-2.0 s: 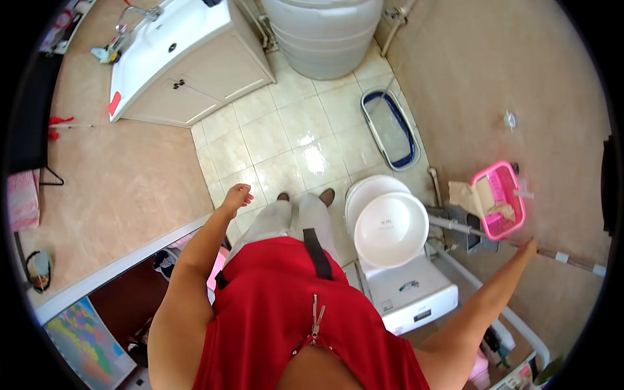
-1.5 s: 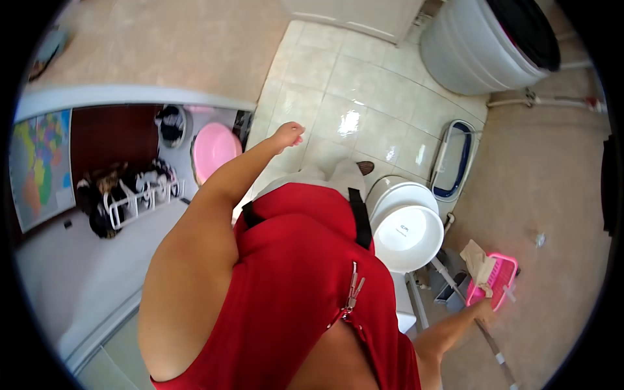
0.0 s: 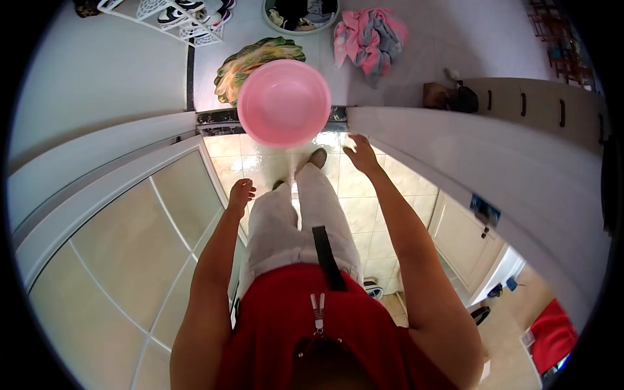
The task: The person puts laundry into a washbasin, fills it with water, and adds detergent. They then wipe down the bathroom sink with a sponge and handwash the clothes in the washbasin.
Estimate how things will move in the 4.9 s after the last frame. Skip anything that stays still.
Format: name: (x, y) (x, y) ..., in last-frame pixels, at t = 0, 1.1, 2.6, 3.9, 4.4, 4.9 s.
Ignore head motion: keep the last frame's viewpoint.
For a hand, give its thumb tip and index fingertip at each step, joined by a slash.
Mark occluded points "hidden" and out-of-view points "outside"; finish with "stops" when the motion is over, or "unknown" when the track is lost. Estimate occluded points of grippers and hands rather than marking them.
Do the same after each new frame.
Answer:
pink plastic washbasin: (284, 103) (288, 101) (272, 99) (277, 115) (283, 158) (311, 212)
pink and grey fleece garment: (371, 41) (364, 56) (287, 95) (269, 116) (282, 149) (318, 225)
left hand: (251, 181)/(252, 181) (261, 124)/(262, 125) (251, 128)/(251, 128) (234, 142)/(233, 139) (225, 182)/(226, 179) (247, 204)/(256, 190)
right hand: (342, 148)/(349, 135) (363, 58)/(365, 58) (274, 157)/(268, 145) (268, 170)/(268, 166) (278, 159)/(291, 135) (384, 238)/(389, 244)

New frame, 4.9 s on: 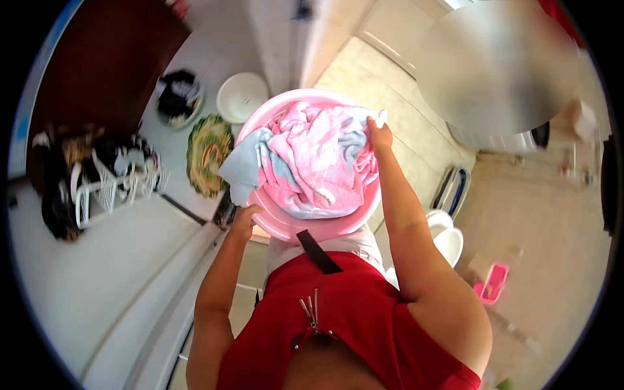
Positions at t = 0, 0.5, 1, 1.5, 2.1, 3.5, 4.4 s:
pink plastic washbasin: (308, 166) (426, 140) (481, 132) (510, 125) (534, 125) (528, 113) (528, 113)
pink and grey fleece garment: (307, 161) (472, 143) (519, 132) (538, 119) (551, 122) stops
flexible metal shower hose: hidden hidden hidden (557, 160) (557, 160) (545, 166) (538, 178)
left hand: (260, 207)/(258, 195) (388, 141)/(386, 133) (456, 113)/(450, 108) (503, 89)/(499, 89) (522, 110)/(523, 106) (523, 121)/(524, 121) (536, 178)/(532, 180)
right hand: (370, 117)/(384, 118) (434, 152)/(442, 136) (513, 174)/(524, 180) (516, 164)/(510, 162) (540, 149)/(538, 149) (536, 168)/(534, 170) (505, 190)/(502, 187)

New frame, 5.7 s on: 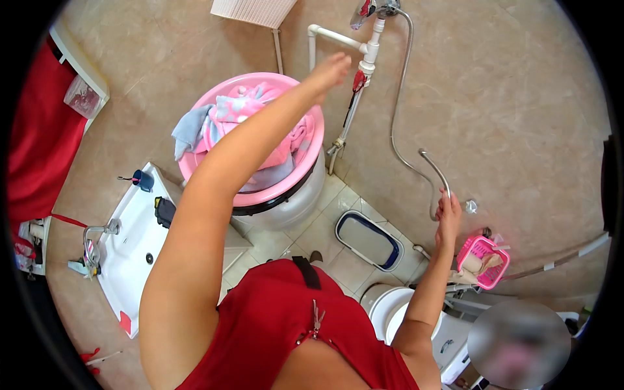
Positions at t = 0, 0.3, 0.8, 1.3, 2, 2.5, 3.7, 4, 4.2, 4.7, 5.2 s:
pink and grey fleece garment: (244, 122) (244, 122) (244, 122) (246, 137) (221, 146) (235, 141) (243, 141) (236, 141) stops
flexible metal shower hose: (435, 190) (417, 164) (338, 148) (288, 134) (211, 149) (213, 143) (230, 131) (207, 151) (217, 149) (206, 153) (169, 195)
left hand: (350, 59)/(343, 55) (357, 20)/(349, 20) (338, 6)/(343, 13) (254, 132)/(243, 113) (213, 122)/(204, 117) (218, 133)/(212, 134) (203, 131)/(202, 119) (247, 167)/(245, 158) (241, 173)/(238, 164) (235, 160)/(248, 160) (164, 130)/(176, 130)
right hand: (445, 193)/(441, 189) (418, 139)/(411, 135) (310, 117)/(304, 116) (263, 88)/(258, 95) (177, 74)/(179, 78) (184, 72)/(184, 79) (166, 42)/(160, 50) (170, 76)/(168, 85) (191, 78)/(189, 86) (209, 75)/(207, 82) (226, 200)/(223, 182)

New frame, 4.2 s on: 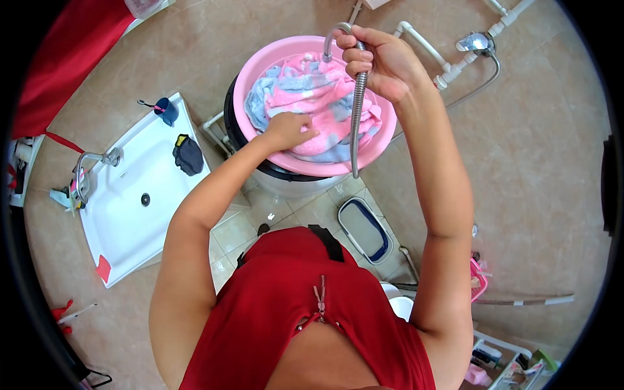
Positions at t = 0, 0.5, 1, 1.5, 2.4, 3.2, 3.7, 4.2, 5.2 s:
flexible metal shower hose: (356, 117) (331, 113) (272, 144) (287, 132) (299, 156) (327, 140) (327, 138) (318, 150) (351, 121)
left hand: (316, 139)/(311, 128) (338, 128)/(345, 133) (251, 62)/(260, 67) (263, 30)/(261, 44) (279, 121)/(271, 120) (289, 106)/(286, 109) (283, 144)/(272, 136) (287, 141)/(280, 137) (324, 158)/(318, 143)
right hand: (352, 28)/(350, 35) (335, 29)/(330, 34) (301, 164)/(297, 143) (309, 163)/(309, 143) (305, 151)/(311, 145) (294, 163)/(302, 158) (292, 153)/(292, 146) (319, 181)/(321, 166) (371, 321)/(375, 316)

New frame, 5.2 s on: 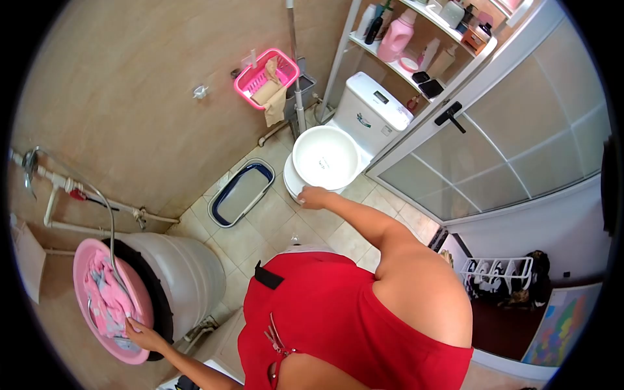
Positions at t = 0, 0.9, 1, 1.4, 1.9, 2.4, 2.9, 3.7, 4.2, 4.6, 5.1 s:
flexible metal shower hose: (116, 268) (128, 306) stops
pink detergent bottle: (396, 38) (396, 38) (396, 38) (395, 37) (368, 60) (246, 221) (181, 323) (130, 314) (86, 304) (69, 305) (70, 316)
white bottle cap: (409, 16) (409, 16) (409, 16) (408, 17) (372, 25) (193, 246) (167, 366) (148, 389) stops
left hand: (129, 318)/(124, 318) (185, 185)/(182, 178) (186, 190)/(183, 184) (212, 204)/(209, 199) (226, 209)/(223, 203) (204, 251)/(178, 228) (160, 333)/(155, 328) (142, 370)/(149, 365) (147, 355)/(138, 357) stops
right hand: (302, 207)/(299, 200) (372, 69)/(375, 70) (379, 52)/(382, 56) (387, 33)/(395, 36) (370, 53)/(368, 54) (254, 215)/(251, 209) (191, 323)/(181, 303) (125, 317)/(117, 297) (91, 313)/(82, 299) (81, 318)/(71, 307) (87, 329)/(78, 321)

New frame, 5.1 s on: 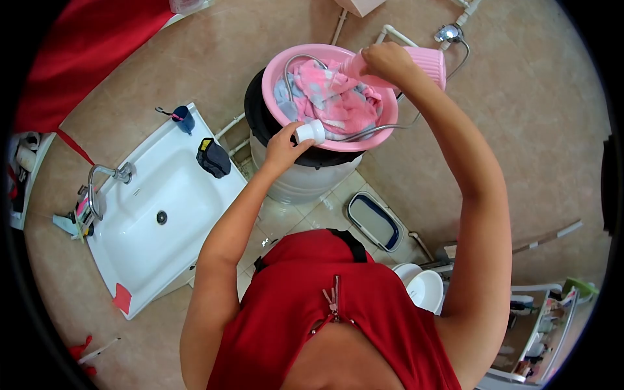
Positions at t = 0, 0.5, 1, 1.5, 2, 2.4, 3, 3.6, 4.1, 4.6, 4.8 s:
pink detergent bottle: (398, 67) (402, 55) (413, 45) (393, 53) (396, 50) (413, 47) (416, 60) (402, 68) (421, 78) (404, 139) (386, 157)
white bottle cap: (310, 133) (309, 132) (308, 133) (309, 134) (309, 134) (309, 134) (308, 135) (308, 135) (308, 136) (309, 117) (326, 110)
left hand: (313, 141)/(302, 124) (312, 141)/(302, 126) (311, 142)/(302, 125) (310, 143)/(300, 126) (311, 143)/(302, 125) (311, 144)/(301, 127) (311, 143)/(303, 126) (311, 144)/(303, 127) (310, 145)/(303, 128) (307, 119)/(303, 113) (321, 102)/(323, 112)
right hand: (365, 74)/(374, 66) (375, 78)/(375, 67) (377, 66)/(378, 60) (366, 60)/(365, 51) (369, 64)/(369, 54) (379, 61)/(381, 52) (386, 76)/(385, 69) (371, 85)/(373, 79) (384, 81)/(385, 80) (401, 112)/(413, 118) (398, 138)/(398, 143)

